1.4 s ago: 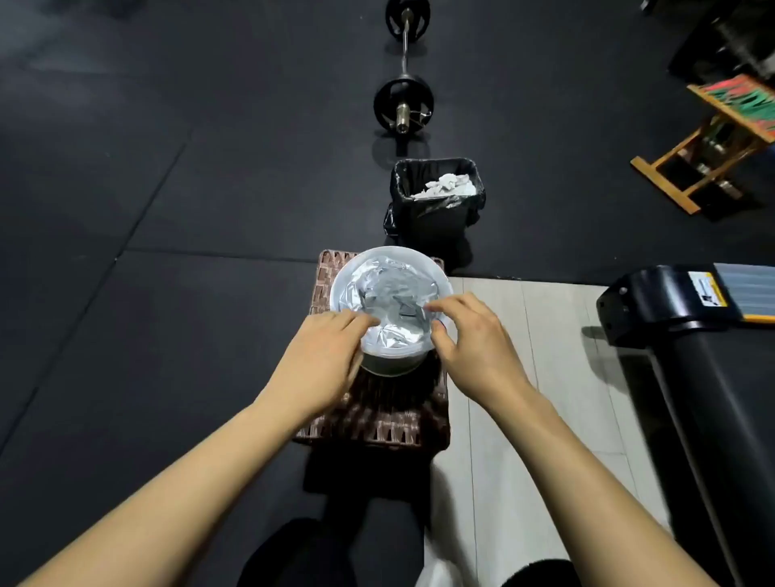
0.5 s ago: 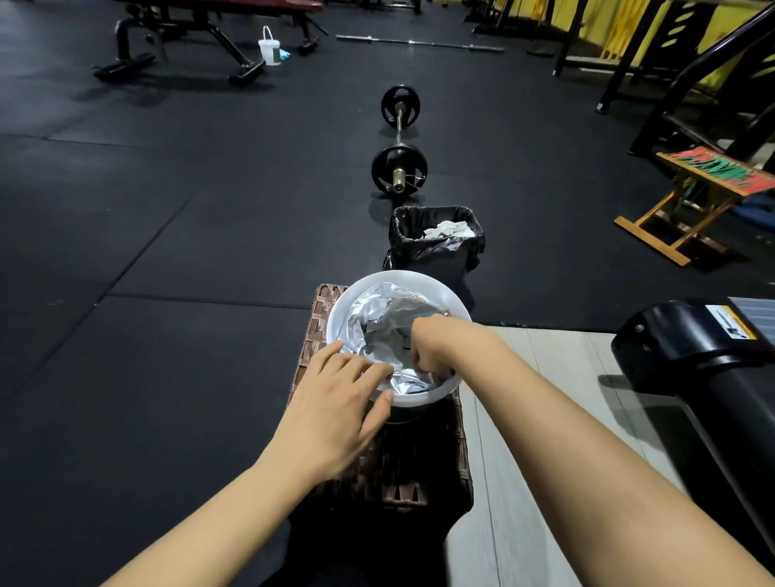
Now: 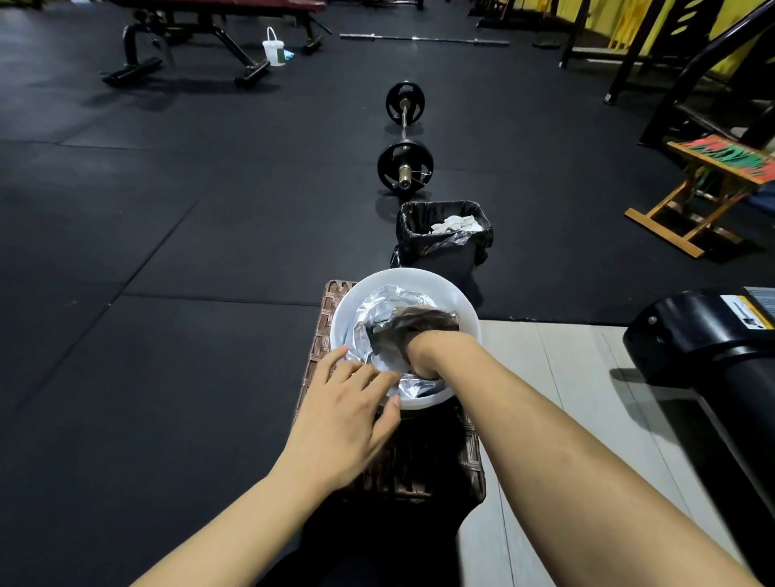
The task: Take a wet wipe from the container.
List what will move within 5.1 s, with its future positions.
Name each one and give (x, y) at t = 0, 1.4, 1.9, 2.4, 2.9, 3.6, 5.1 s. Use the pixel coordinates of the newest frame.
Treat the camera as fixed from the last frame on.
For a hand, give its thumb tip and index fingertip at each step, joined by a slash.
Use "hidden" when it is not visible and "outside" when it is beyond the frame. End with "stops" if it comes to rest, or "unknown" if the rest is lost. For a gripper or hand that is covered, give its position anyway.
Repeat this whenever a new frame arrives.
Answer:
white wet wipes: hidden (406, 309) (393, 309) (336, 320) (390, 303) (394, 297) (399, 320)
left hand: (394, 392)/(394, 382) (400, 317)/(385, 304) (355, 286)/(354, 289) (320, 302)/(317, 312) (330, 272)/(329, 300) (364, 261)/(370, 281) (362, 267)/(356, 278)
right hand: (418, 367)/(412, 348) (427, 300)/(422, 296) (423, 287)/(427, 284) (406, 346)/(410, 340) (434, 259)/(430, 268) (394, 243)/(414, 251) (419, 283)/(406, 286)

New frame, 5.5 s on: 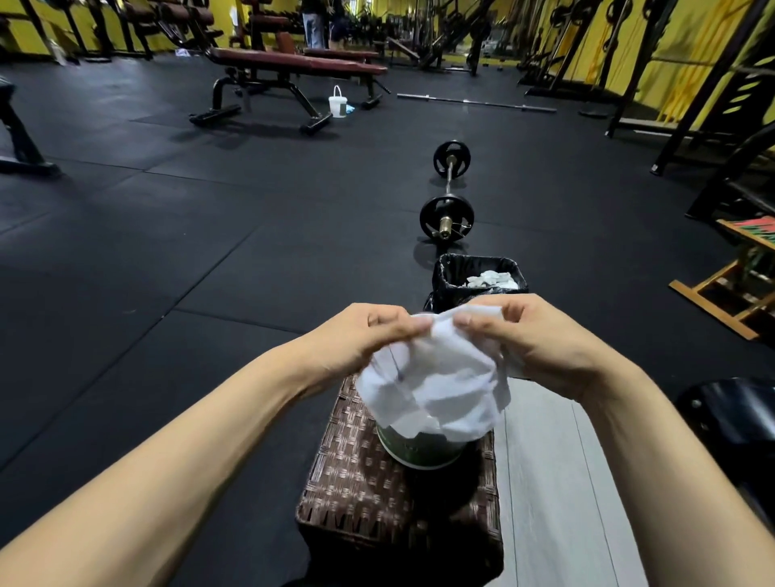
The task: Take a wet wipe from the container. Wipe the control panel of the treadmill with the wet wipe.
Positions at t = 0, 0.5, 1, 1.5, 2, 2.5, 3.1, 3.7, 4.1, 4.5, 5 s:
white wet wipes: (434, 375) (418, 385) (405, 373) (418, 343) (423, 365) (412, 365) (436, 334) (687, 64) hidden hidden hidden
left hand: (438, 325)/(415, 351) (422, 302)/(416, 333) (407, 323)/(401, 341) (404, 361)/(405, 342) (357, 360)/(388, 362) (395, 352)/(397, 368) (422, 344)/(428, 346) (612, 59)/(576, 112) unknown
right hand: (453, 323)/(440, 329) (415, 337)/(435, 335) (439, 344)/(423, 340) (443, 320)/(430, 320) (469, 305)/(457, 349) (427, 347)/(422, 335) (462, 343)/(445, 331) (774, 78)/(724, 59) unknown

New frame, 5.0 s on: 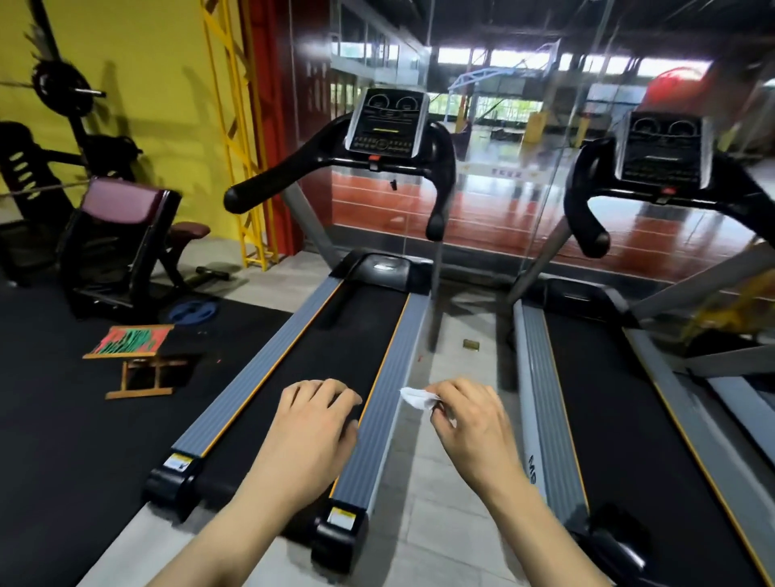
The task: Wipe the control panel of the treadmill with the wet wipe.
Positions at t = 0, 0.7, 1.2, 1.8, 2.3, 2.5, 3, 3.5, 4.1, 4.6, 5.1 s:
white wet wipes: (419, 398) (482, 280) (482, 220) (482, 175) (458, 148) (453, 145) (437, 124) (419, 85) (398, 116) stops
left hand: (348, 424)/(354, 411) (439, 289)/(437, 283) (451, 222)/(451, 218) (458, 177)/(458, 174) (442, 152)/(435, 154) (441, 148)/(437, 147) (430, 139)/(424, 138) (426, 133)/(419, 123) stops
right hand: (441, 411)/(432, 401) (494, 289)/(489, 282) (490, 226)/(486, 222) (487, 178)/(483, 175) (464, 150)/(460, 148) (458, 146)/(455, 146) (442, 125)/(439, 124) (423, 85)/(420, 84) (405, 117)/(404, 118) (404, 117)/(397, 120) (402, 120)/(396, 124)

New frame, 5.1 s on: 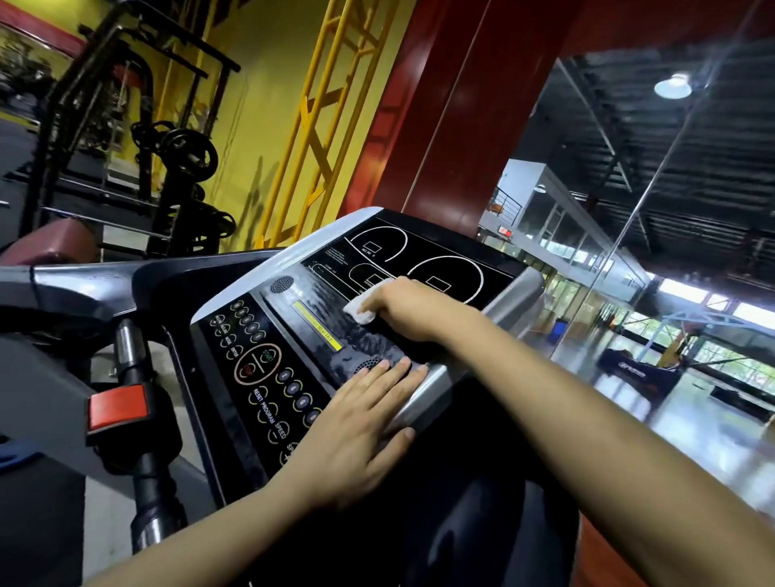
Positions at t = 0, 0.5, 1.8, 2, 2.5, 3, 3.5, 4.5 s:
white wet wipes: (361, 309) (428, 308) (396, 279) (325, 334) (336, 342) (369, 355) (406, 356) (308, 446)
left hand: (411, 425)/(424, 366) (413, 427)/(423, 365) (339, 475)/(349, 413) (338, 475)/(349, 414) (339, 475)/(348, 412) (337, 473)/(346, 420) (293, 515)/(309, 456) (270, 524)/(257, 491)
right hand: (392, 317)/(365, 320) (463, 315)/(433, 307) (419, 291)/(394, 293) (350, 345)/(318, 347) (358, 360)/(323, 358) (407, 391)/(369, 367) (426, 387)/(406, 379) (318, 479)/(298, 462)

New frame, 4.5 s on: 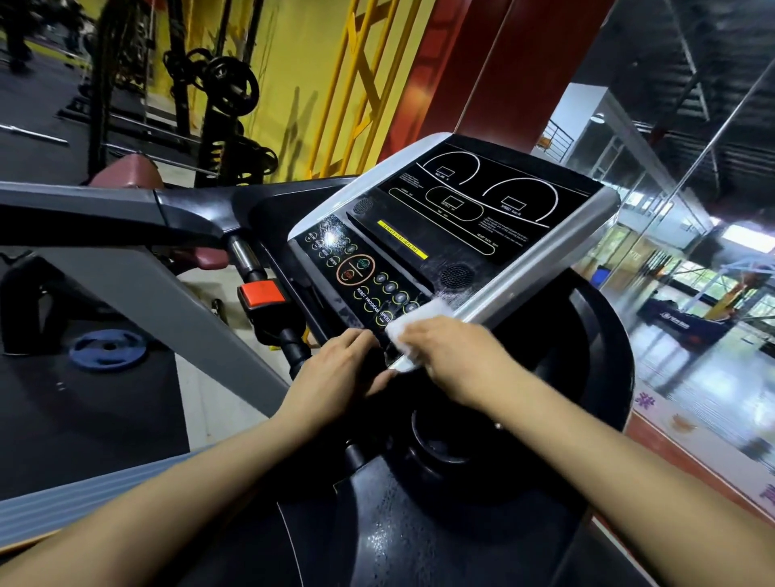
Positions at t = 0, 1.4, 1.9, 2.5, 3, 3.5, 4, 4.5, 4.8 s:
white wet wipes: (413, 326) (343, 298) (421, 332) (495, 295) (517, 262) (548, 242) (584, 221) (579, 258) (611, 215)
left hand: (394, 372)/(373, 357) (352, 393)/(362, 372) (353, 394)/(356, 362) (376, 406)/(394, 364) (417, 411)/(426, 359) (448, 377)/(459, 341) (465, 354)/(503, 306) (453, 358)/(506, 309) (454, 358)/(510, 309)
right hand: (423, 348)/(404, 338) (358, 315)/(345, 318) (445, 356)/(415, 341) (522, 341)/(484, 311) (524, 290)/(501, 273) (554, 269)/(530, 246) (592, 253)/(564, 223) (593, 281)/(572, 266) (616, 242)/(597, 225)

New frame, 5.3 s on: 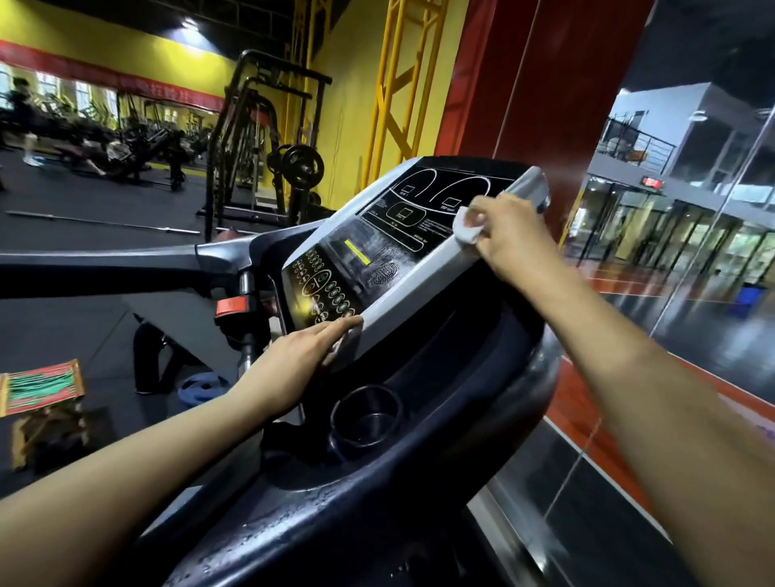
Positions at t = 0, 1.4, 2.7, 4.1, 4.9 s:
white wet wipes: (465, 226) (327, 333) (229, 294) (208, 312) (239, 341)
left hand: (330, 353)/(362, 316) (250, 388)/(266, 382) (228, 402)/(245, 349) (226, 406)/(241, 351) (209, 413)/(235, 358)
right hand: (485, 234)/(472, 230) (331, 333)/(328, 334) (243, 292)/(227, 295) (229, 313)/(214, 324) (256, 333)/(237, 348)

